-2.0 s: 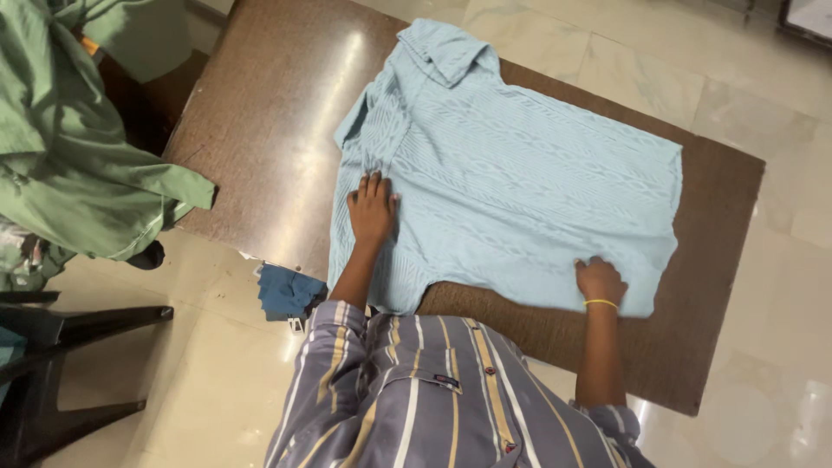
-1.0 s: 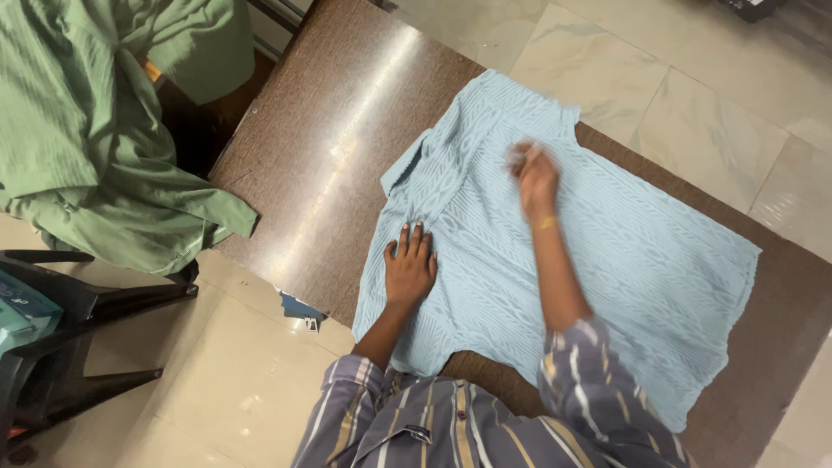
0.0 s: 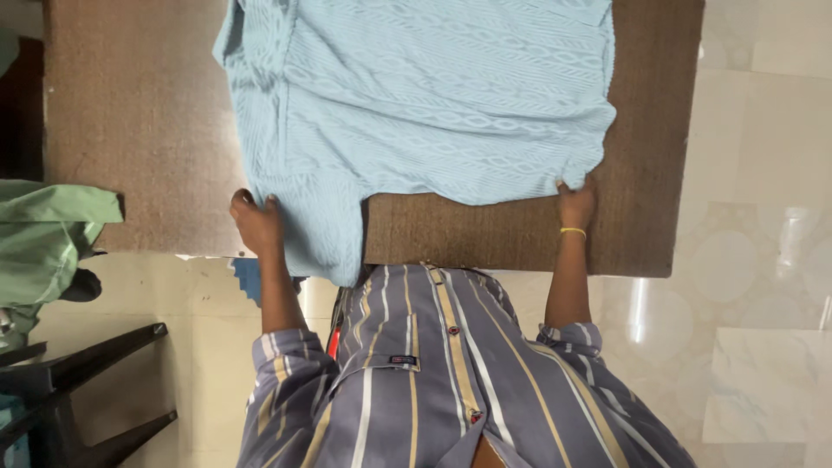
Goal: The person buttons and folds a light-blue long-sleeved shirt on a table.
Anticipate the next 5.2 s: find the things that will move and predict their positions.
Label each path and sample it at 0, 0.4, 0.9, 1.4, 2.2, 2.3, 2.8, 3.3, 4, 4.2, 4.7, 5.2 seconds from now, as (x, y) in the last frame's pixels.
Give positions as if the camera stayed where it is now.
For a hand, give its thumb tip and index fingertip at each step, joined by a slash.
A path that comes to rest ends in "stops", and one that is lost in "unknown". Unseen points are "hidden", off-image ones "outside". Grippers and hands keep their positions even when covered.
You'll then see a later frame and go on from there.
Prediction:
light-blue textured shirt: (410, 91) (415, 105) (397, 107) (405, 101) (409, 84) (410, 86) (396, 98) (388, 115) (406, 119) (395, 115) (367, 120) (387, 125)
left hand: (269, 199)/(245, 194) (237, 231)/(244, 224) (227, 243)/(235, 233) (284, 204)/(268, 191) (316, 241)/(294, 221) (320, 242)/(296, 224) (301, 243)/(294, 239) (259, 138)/(232, 112) (260, 101)/(236, 67) (250, 98)/(223, 68) (212, 210)/(177, 205) (233, 256)/(227, 258)
right hand: (561, 172)/(595, 168) (614, 178)/(617, 177) (592, 209)/(593, 206) (591, 174)/(592, 176) (594, 4)/outside outside (518, 144)/(548, 126) (498, 208)/(530, 188) (471, 231)/(501, 222) (486, 239)/(513, 228) (517, 231)/(541, 234) (540, 232)/(566, 213)

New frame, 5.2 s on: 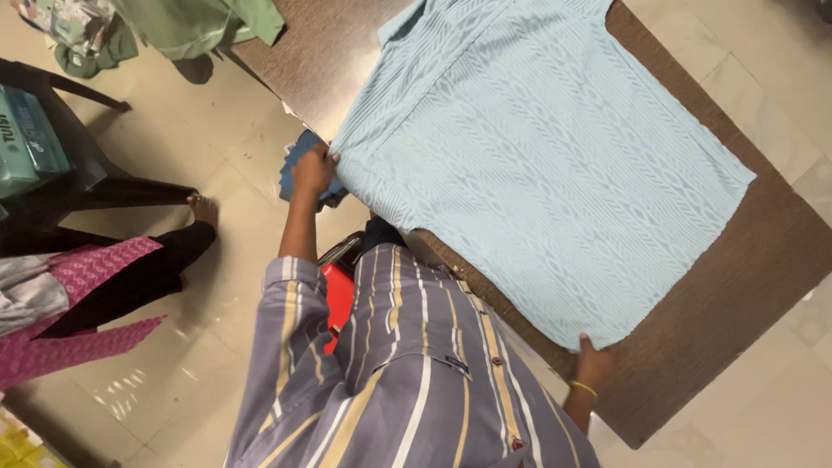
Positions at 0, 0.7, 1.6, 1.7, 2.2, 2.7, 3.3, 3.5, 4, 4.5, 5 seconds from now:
light-blue textured shirt: (539, 162) (547, 167) (523, 179) (523, 177) (517, 176) (522, 170) (517, 161) (523, 161) (496, 176) (493, 181) (496, 203)
left hand: (335, 156)/(327, 154) (354, 128)/(372, 115) (380, 87)/(372, 82) (419, 55)/(412, 48) (410, 123)/(411, 88) (437, 117)/(443, 89) (483, 2)/outside outside (368, 107)/(354, 111) (363, 118)/(353, 117) (360, 129)/(361, 127)
right hand: (580, 337)/(611, 340) (469, 259)/(475, 233) (595, 350)/(599, 348) (618, 316)/(619, 320) (591, 333)/(607, 349) (602, 284)/(620, 284) (659, 211)/(684, 197) (666, 215)/(679, 211) (602, 319)/(608, 303) (443, 165)/(445, 147) (454, 197)/(453, 188)

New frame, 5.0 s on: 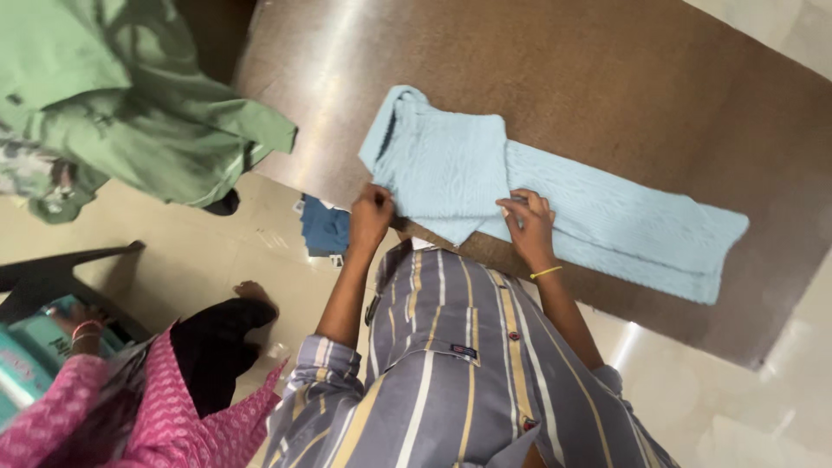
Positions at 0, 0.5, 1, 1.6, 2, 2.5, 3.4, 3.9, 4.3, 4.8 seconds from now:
light-blue textured shirt: (549, 202) (569, 194) (586, 178) (577, 185) (572, 182) (524, 166) (505, 160) stops
left hand: (393, 201)/(392, 198) (495, 177)/(480, 141) (504, 163)/(491, 127) (491, 167)/(476, 136) (491, 160)/(480, 127) (572, 153)/(567, 151) (548, 176)/(540, 168) (552, 172)/(546, 168) (544, 181)/(544, 171) (558, 177)/(561, 149)
right hand: (506, 215)/(501, 207) (685, 238)/(709, 226) (748, 207)/(773, 191) (747, 221)/(781, 225) (742, 222)/(750, 229) (673, 197)/(676, 183) (584, 197)/(594, 172) (564, 191)/(572, 181) (568, 186)/(572, 170) (654, 171)/(668, 166)

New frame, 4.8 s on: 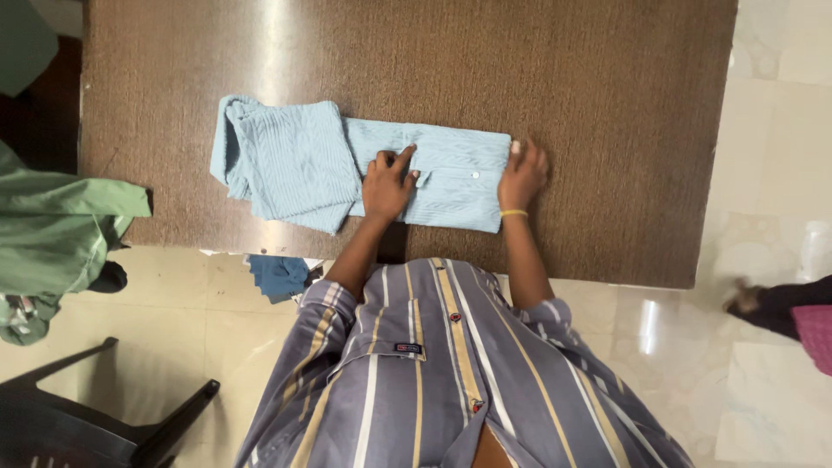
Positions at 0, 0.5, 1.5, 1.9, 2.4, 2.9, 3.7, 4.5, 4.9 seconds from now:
light-blue textured shirt: (364, 169) (356, 166) (450, 169) (455, 176) (448, 162) (442, 157) (449, 158) (443, 164) (439, 160)
left hand: (416, 174)/(412, 146) (416, 182)/(412, 156) (395, 159)/(395, 172) (404, 160)/(397, 171) (429, 142)/(423, 153) (415, 140)/(410, 152) (431, 141)/(420, 150) (398, 151)/(382, 141) (397, 153)/(380, 145)
right hand: (515, 147)/(530, 139) (479, 183)/(508, 146) (557, 168)/(556, 160) (501, 207)/(527, 185) (462, 243)/(447, 223) (465, 206)/(474, 212) (430, 221)/(437, 214) (447, 232)/(442, 221) (470, 158)/(482, 133)

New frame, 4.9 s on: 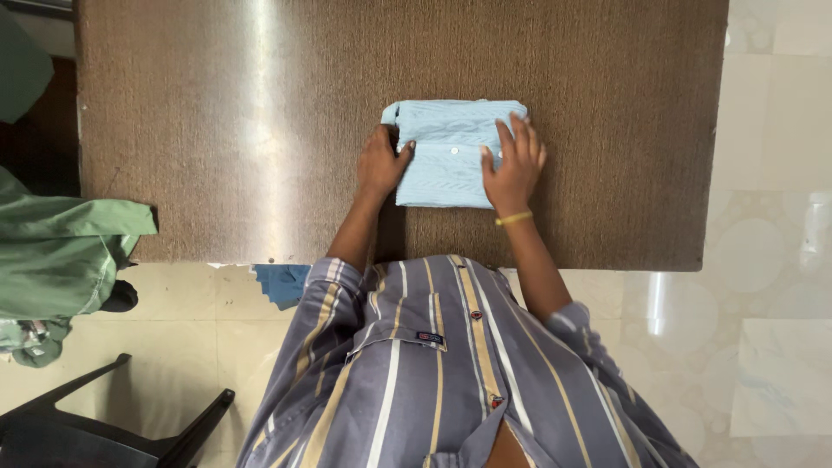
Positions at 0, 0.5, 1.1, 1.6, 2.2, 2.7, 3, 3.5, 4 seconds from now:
light-blue textured shirt: (455, 152) (448, 147) (452, 151) (436, 179) (399, 140) (361, 144) (376, 147) (400, 129) (402, 142)
left hand: (412, 147)/(394, 139) (439, 134)/(422, 97) (440, 138)/(424, 102) (418, 168)/(408, 131) (388, 136)/(393, 154) (326, 116)/(344, 83) (347, 115)/(365, 95) (363, 142)/(343, 126) (373, 156)/(354, 139)
right hand: (486, 149)/(498, 124) (464, 146)/(486, 119) (489, 149)/(499, 124) (535, 171)/(513, 167) (428, 154)/(437, 121) (454, 148)/(479, 118) (435, 157)/(420, 156) (437, 168)/(451, 163) (379, 126)/(361, 94)

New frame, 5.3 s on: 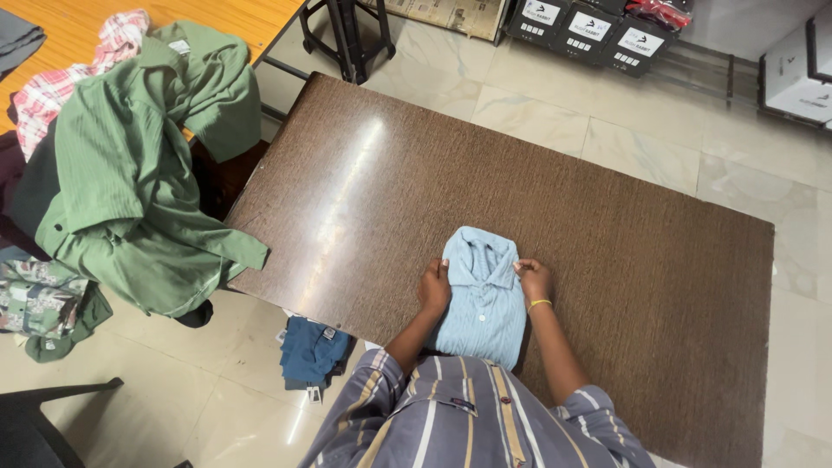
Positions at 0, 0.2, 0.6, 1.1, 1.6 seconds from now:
light-blue textured shirt: (481, 296) (476, 288) (471, 269) (452, 271) (428, 284)
left hand: (445, 260)/(445, 265) (435, 252)/(432, 255) (435, 260)/(417, 261) (393, 285)/(409, 280) (398, 308)/(382, 303)
right hand: (511, 259)/(513, 259) (522, 259)/(529, 253) (509, 314)/(514, 312) (470, 316)/(458, 311) (440, 339)/(438, 347)

